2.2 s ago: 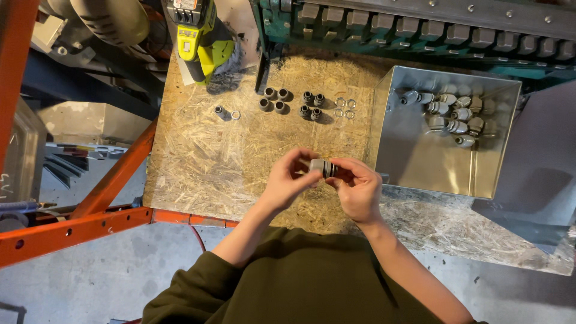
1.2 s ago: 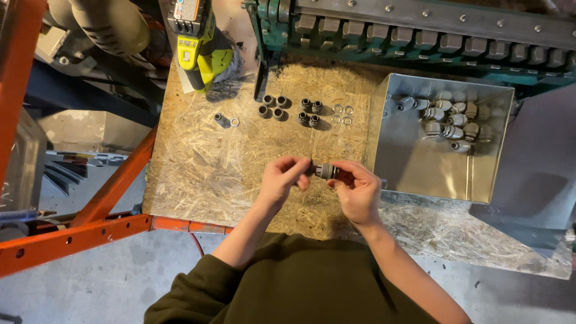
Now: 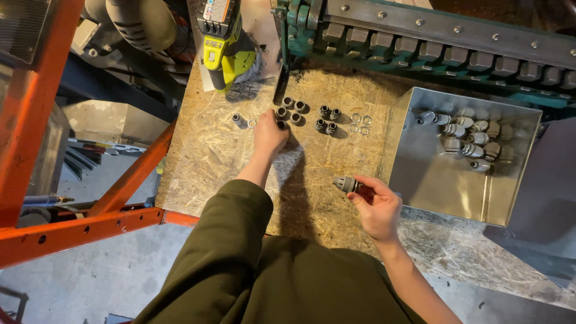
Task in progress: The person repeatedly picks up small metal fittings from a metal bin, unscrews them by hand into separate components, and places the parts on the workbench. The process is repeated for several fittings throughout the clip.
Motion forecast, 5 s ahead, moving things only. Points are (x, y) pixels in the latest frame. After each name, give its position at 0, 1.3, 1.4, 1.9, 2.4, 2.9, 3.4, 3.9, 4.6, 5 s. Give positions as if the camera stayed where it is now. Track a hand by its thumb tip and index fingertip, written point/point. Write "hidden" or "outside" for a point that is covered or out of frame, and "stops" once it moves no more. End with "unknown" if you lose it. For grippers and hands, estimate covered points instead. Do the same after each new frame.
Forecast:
gray threaded fitting body: (346, 184) (337, 187) (336, 185) (335, 184) (333, 185) (332, 184) (333, 184) (333, 185) (332, 186) (329, 182)
thin metal lock ring: (356, 186) (347, 187) (347, 187) (347, 185) (345, 186) (345, 186) (345, 186) (345, 188) (342, 189) (341, 183)
left hand: (284, 132)/(276, 120) (341, 196)/(339, 175) (339, 195)/(338, 177) (339, 189)/(336, 178) (335, 189)/(333, 179) (335, 189)/(333, 179) (335, 189)/(332, 179) (335, 190)/(333, 180) (336, 187)/(334, 180) (332, 182)/(330, 178)
right hand: (345, 192)/(354, 178) (337, 193)/(345, 178) (336, 193)/(344, 179) (342, 192)/(343, 181) (341, 195)/(345, 177) (339, 195)/(342, 177) (340, 197)/(345, 178) (339, 196)/(343, 181) (340, 197)/(343, 186) (335, 195)/(341, 173)

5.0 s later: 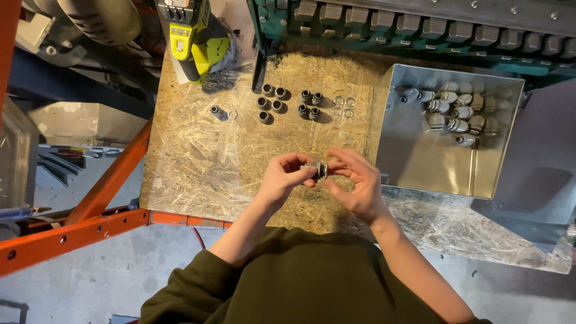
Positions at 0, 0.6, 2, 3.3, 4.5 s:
gray threaded fitting body: (315, 170) (307, 164) (299, 159) (302, 124) (305, 124)
thin metal lock ring: (326, 170) (339, 153) (337, 124) stops
left hand: (318, 170)/(316, 165) (309, 164)/(307, 162) (301, 169)/(294, 151) (268, 176)/(268, 168) (287, 176)/(289, 169)
right hand: (322, 183)/(325, 160) (332, 155)/(335, 145) (304, 173)/(303, 152) (299, 134)/(309, 124) (408, 115)/(413, 104)

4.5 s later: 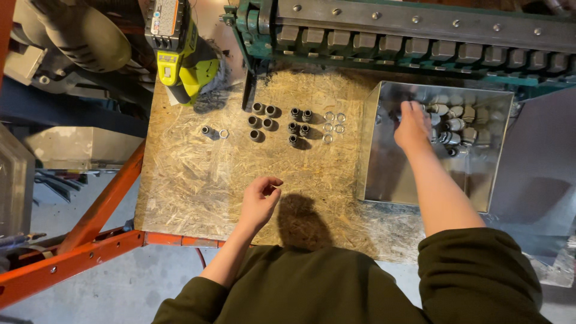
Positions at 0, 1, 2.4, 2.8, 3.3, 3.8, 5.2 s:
gray threaded fitting body: hidden (303, 208) (308, 211) (311, 207) (311, 211) (310, 208) (328, 197)
gray cap nut: hidden (297, 205) (295, 215) (299, 208) (297, 215) (298, 208) (268, 135)
thin metal lock ring: hidden hidden (318, 203) (321, 202) (321, 203) (321, 202) (339, 197)
left hand: (278, 191)/(280, 183) (307, 209)/(306, 185) (307, 213)/(307, 193) (306, 211)/(306, 186) (308, 219)/(308, 190) (305, 210)/(304, 193) (270, 141)/(265, 130)
right hand: (398, 125)/(403, 114) (307, 208)/(306, 184) (305, 214)/(316, 195) (308, 210)/(320, 192) (307, 211)/(318, 194) (306, 210)/(316, 194) (324, 206)/(339, 187)

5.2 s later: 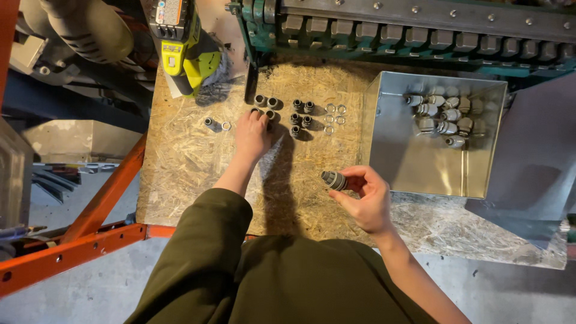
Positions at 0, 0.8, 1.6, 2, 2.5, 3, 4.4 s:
gray threaded fitting body: (334, 180) (319, 182) (314, 183) stops
thin metal lock ring: (343, 184) (326, 182) stops
left hand: (270, 134)/(266, 123) (318, 190)/(317, 172) (319, 190)/(314, 176) stops
right hand: (328, 193)/(343, 174) (321, 187)/(325, 172) (323, 192)/(324, 173) (318, 193)/(320, 172) (320, 193)/(322, 171) (320, 193)/(320, 174) (322, 193)/(324, 176)

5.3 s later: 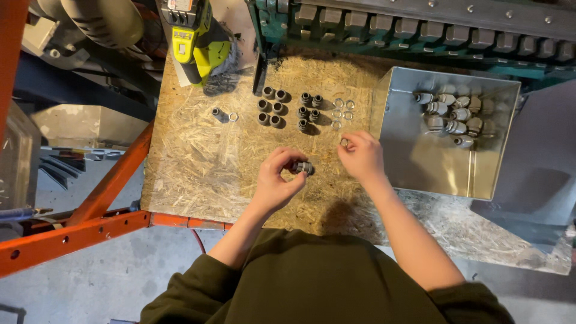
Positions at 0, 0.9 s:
gray threaded fitting body: (303, 167) (293, 158)
thin metal lock ring: (345, 142) (347, 125)
left hand: (306, 174)/(305, 160) (297, 167)/(292, 150)
right hand: (338, 147)/(341, 138) (318, 156)/(316, 145)

